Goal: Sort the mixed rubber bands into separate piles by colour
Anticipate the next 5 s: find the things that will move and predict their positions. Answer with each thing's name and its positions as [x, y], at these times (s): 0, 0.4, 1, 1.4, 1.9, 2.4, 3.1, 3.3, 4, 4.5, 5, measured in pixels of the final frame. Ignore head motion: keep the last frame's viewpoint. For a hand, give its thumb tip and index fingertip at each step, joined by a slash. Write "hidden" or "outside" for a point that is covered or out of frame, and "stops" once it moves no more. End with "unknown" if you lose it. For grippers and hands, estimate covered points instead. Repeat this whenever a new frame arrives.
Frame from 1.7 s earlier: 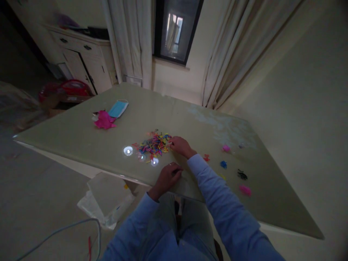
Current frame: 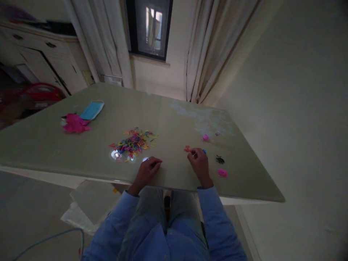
orange rubber band: hidden hidden hidden hidden hidden hidden hidden hidden [158, 157] [186, 148] [187, 147]
left hand: [160, 163]/[162, 163] [160, 163]/[162, 163] [160, 162]/[162, 163] [143, 159]/[145, 156] [131, 159]/[132, 157] [130, 157]/[132, 155] [128, 154]/[130, 155] [126, 153]/[127, 154] [156, 155]/[157, 159] [186, 146]/[185, 148] [186, 146]/[186, 146]
right hand: [189, 153]/[189, 154] [191, 150]/[190, 152] [180, 167]/[176, 167] [178, 169]/[176, 171] stops

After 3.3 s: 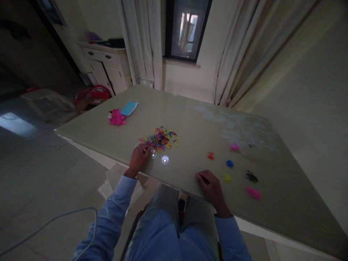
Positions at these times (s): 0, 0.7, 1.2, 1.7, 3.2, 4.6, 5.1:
orange rubber band: hidden [181, 158] [210, 154] [211, 153] hidden hidden hidden
orange rubber band: hidden hidden hidden hidden hidden [173, 143] [193, 154]
left hand: [151, 148]/[151, 150] [179, 156]/[179, 160] [209, 152]/[209, 154] [209, 152]/[210, 152] [178, 164]/[181, 164] stops
right hand: [198, 175]/[197, 177] [198, 175]/[196, 177] [199, 176]/[196, 178] [198, 177]/[196, 178] [172, 146]/[172, 147] [174, 145]/[174, 147] [194, 157]/[193, 160]

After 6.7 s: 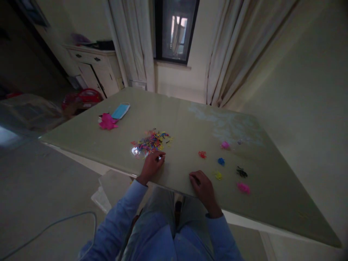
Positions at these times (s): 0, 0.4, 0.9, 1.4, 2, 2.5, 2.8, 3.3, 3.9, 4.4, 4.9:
yellow rubber band: hidden hidden hidden hidden [191, 162] [207, 164] [217, 170] [217, 172] hidden hidden hidden
left hand: [163, 156]/[165, 154] [168, 148]/[168, 148] [168, 147]/[167, 148] [168, 147]/[167, 148] [191, 162]/[187, 166] [208, 167]/[204, 167] [214, 169]/[214, 171] [214, 171]/[215, 172] [212, 172]/[215, 171] [190, 168]/[191, 168] [178, 169]/[181, 170]
right hand: [191, 176]/[189, 177] [192, 176]/[189, 177] [192, 177]/[190, 178] [193, 178]/[190, 179] [193, 178]/[190, 180] [192, 179]/[188, 178] [191, 180]/[187, 178] [190, 180]/[187, 179] [190, 180]/[187, 179] [192, 180]/[188, 180] [183, 161]/[181, 159]

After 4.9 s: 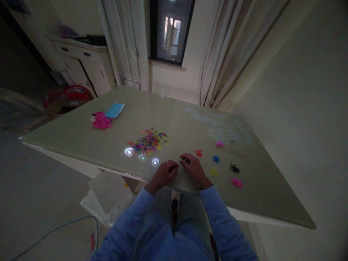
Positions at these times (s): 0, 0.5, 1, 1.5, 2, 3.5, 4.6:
yellow rubber band: hidden [167, 141] [182, 152] [207, 166] [217, 171] hidden hidden
left hand: [177, 168]/[179, 168] [176, 167]/[178, 167] [176, 167]/[178, 168] [176, 167]/[177, 167] [176, 167]/[176, 166] [140, 158]/[142, 159] [213, 163]/[210, 167]
right hand: [181, 160]/[179, 158] [169, 144]/[167, 146] [185, 153]/[183, 156] [210, 167]/[209, 168] [219, 170]/[218, 169] [196, 179]/[195, 178] [197, 181]/[193, 180]

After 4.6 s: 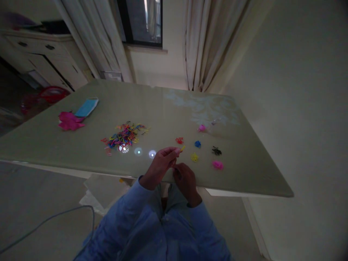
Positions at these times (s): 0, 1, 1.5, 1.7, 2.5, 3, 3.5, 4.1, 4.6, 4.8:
yellow rubber band: hidden hidden hidden hidden [146, 130] [167, 147] [197, 157] [196, 158] hidden hidden
left hand: [181, 150]/[181, 154] [182, 155]/[184, 155] [157, 158]/[159, 158] stops
right hand: [176, 170]/[172, 169] [176, 170]/[172, 171] [165, 154]/[164, 149] [154, 140]/[153, 135] [148, 131]/[147, 134] [166, 148]/[166, 149] [198, 156]/[200, 155] [199, 158]/[200, 155] [171, 166]/[170, 164] [172, 164]/[171, 163]

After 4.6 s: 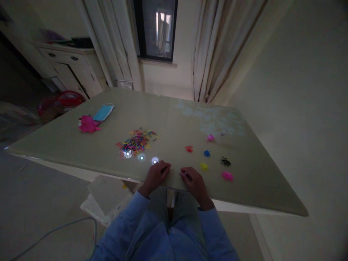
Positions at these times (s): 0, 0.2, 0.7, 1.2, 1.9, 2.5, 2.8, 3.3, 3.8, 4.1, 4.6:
yellow rubber band: hidden hidden hidden hidden hidden hidden hidden [149, 156] [191, 169] [202, 169] [204, 163]
left hand: [169, 167]/[171, 167] [169, 167]/[171, 167] [151, 162]/[152, 160] [142, 156]/[141, 154] [139, 154]/[138, 153] [138, 152]/[138, 152] [137, 153]/[138, 153] [151, 158]/[148, 162] [193, 172]/[189, 173] [204, 166]/[198, 169] [200, 162]/[202, 164]

